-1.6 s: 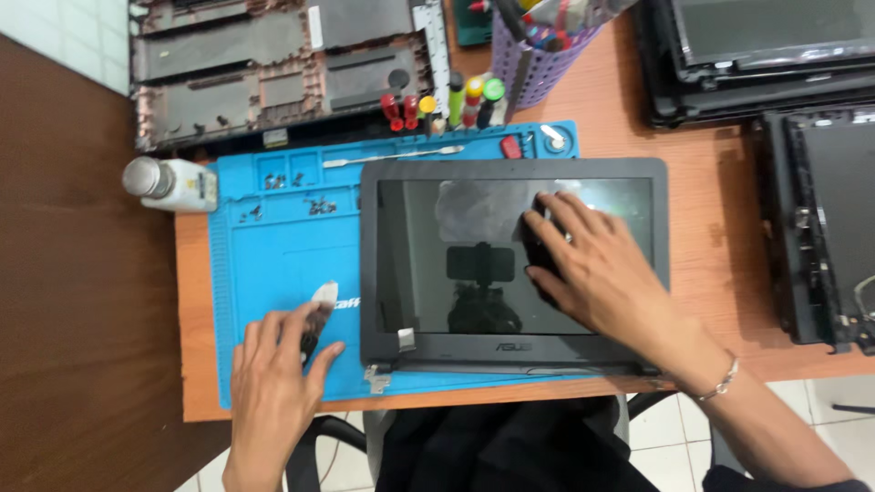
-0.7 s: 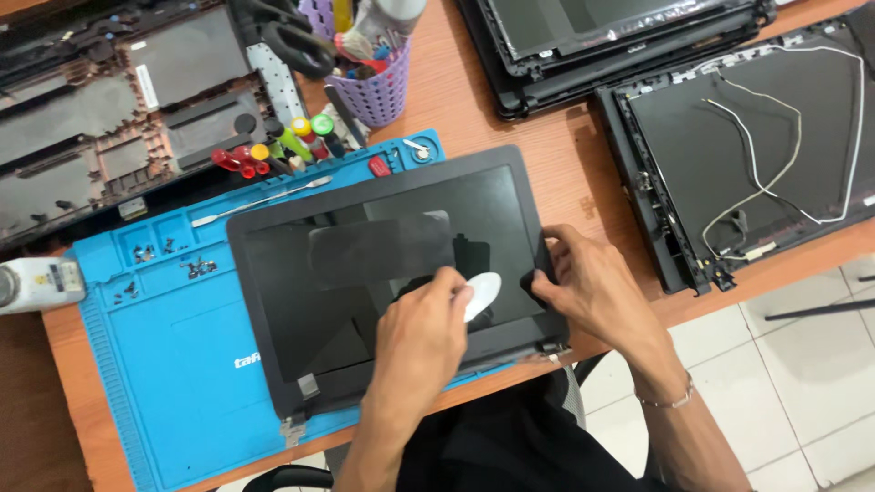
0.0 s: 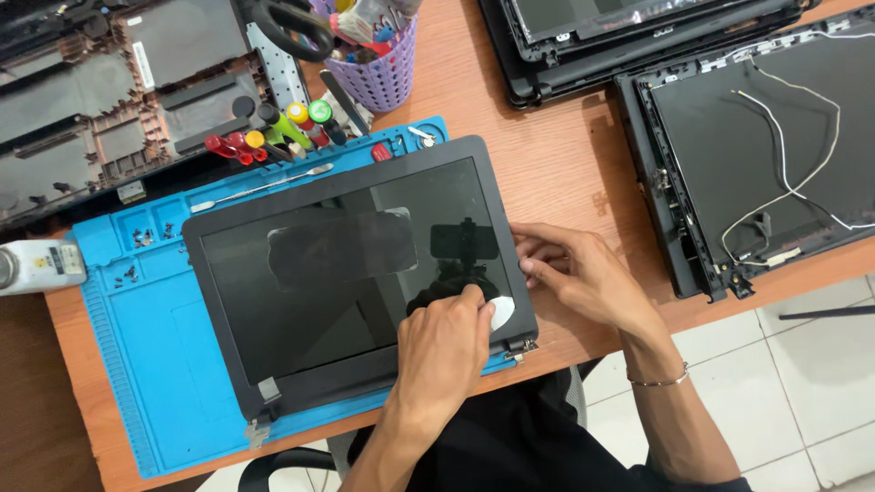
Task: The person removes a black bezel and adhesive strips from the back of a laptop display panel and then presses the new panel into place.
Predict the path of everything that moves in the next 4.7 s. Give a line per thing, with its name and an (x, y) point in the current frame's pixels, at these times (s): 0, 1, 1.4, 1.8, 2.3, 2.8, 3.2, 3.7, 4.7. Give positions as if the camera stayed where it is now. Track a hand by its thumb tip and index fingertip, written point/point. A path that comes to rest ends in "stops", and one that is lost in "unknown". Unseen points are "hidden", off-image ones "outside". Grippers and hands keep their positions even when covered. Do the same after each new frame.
metal pry blade with black handle: (481, 325) (169, 402) (163, 393) stops
left hand: (492, 305)/(475, 318) (155, 378)/(155, 384) (452, 391)/(424, 330) (459, 374)/(437, 331) stops
right hand: (525, 267)/(509, 228) (496, 380)/(474, 321) (498, 379)/(470, 320) (487, 368)/(467, 322) (487, 364)/(475, 328) (485, 366)/(473, 324) (491, 363)/(475, 324) stops

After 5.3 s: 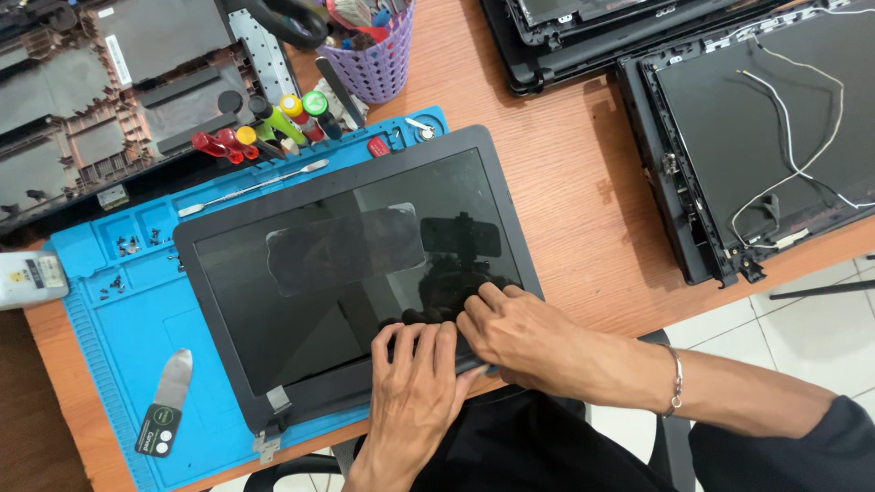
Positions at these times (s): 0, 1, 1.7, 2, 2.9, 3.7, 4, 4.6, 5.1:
ASUS laptop display with black bezel: (358, 275) (362, 275) (364, 275) (366, 277) (362, 279) (367, 281) (379, 280) stops
translucent plastic film sheet: (344, 249) (344, 249) (344, 249) (344, 249) (344, 249) (344, 249) (344, 249) (344, 249) (363, 257)
left hand: (475, 375)/(451, 324) (469, 375)/(453, 327) (465, 377)/(455, 330) (471, 379)/(453, 329) (479, 374)/(453, 326) (467, 382)/(435, 339) (180, 408)/(111, 409) (194, 390)/(146, 373) (397, 276)/(362, 227)
right hand: (510, 363)/(486, 327) (494, 340)/(492, 317) (471, 359)/(493, 325) (487, 338)/(493, 324) (516, 292)/(551, 258) (502, 240)/(522, 223) (487, 208)/(508, 187) (496, 200)/(501, 178) (512, 194)/(502, 178)

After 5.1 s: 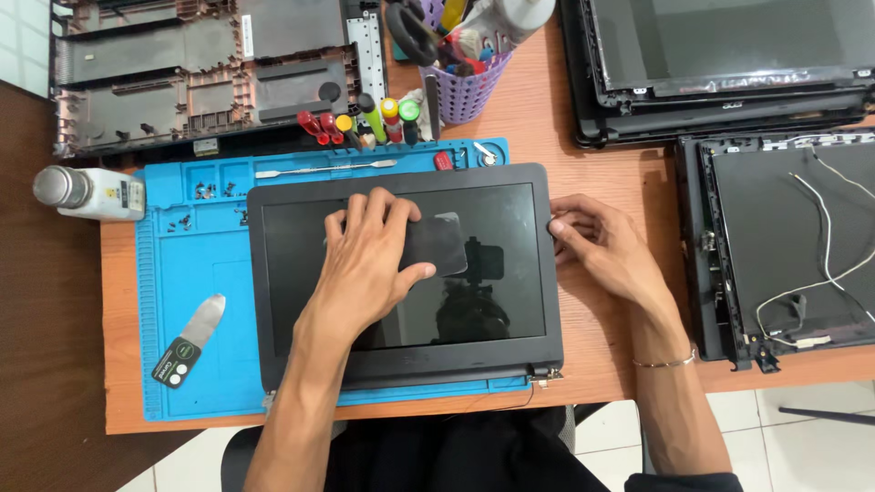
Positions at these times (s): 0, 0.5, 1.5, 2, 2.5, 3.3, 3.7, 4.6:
translucent plastic film sheet: (403, 249) (406, 260) (397, 278) (428, 279) (504, 282) (521, 268) (530, 277) (524, 329)
left hand: (431, 272)/(413, 220) (445, 285)/(425, 222) (440, 282)/(440, 199) (458, 225)/(453, 208) (531, 208)/(531, 179) (531, 201)/(516, 202) (541, 201)/(532, 207) (548, 256)/(534, 263)

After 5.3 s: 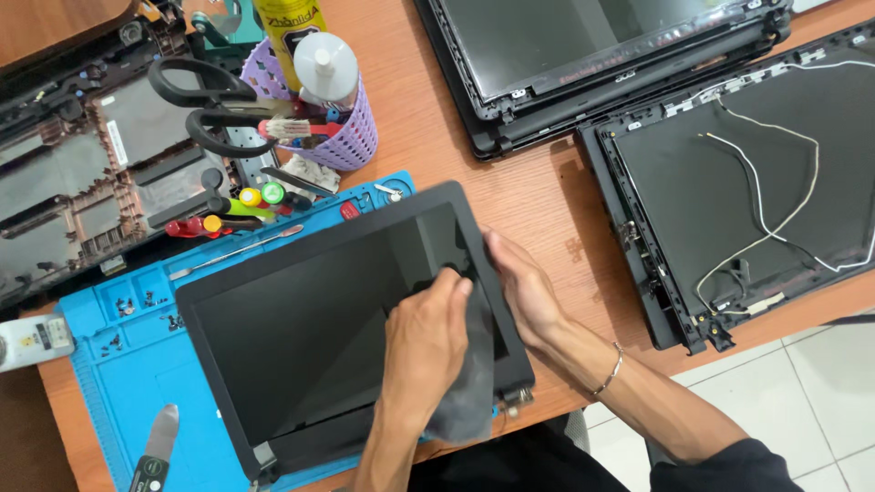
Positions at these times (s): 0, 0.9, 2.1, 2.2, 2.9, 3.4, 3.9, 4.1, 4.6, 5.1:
translucent plastic film sheet: (468, 362) (474, 359) (484, 357) (484, 340) (490, 347) (480, 323) (488, 349) (488, 350) (491, 360) (480, 320)
left hand: (464, 282)/(457, 296) (474, 281)/(464, 300) (480, 292)/(471, 310) (480, 286)/(469, 301) (476, 280)/(468, 297) (473, 265)/(462, 286) (477, 285)/(468, 304) (477, 287)/(467, 306) (480, 298)/(472, 315) (478, 274)/(465, 288)

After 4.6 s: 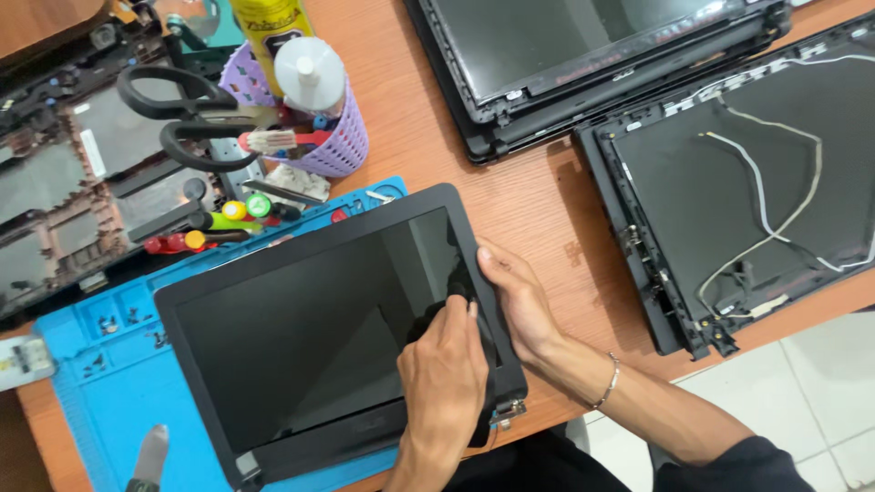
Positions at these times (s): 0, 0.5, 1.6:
translucent plastic film sheet: (487, 372) (474, 331) (460, 344)
left hand: (474, 308)/(466, 326) (470, 284)/(457, 299) (448, 281)/(442, 301)

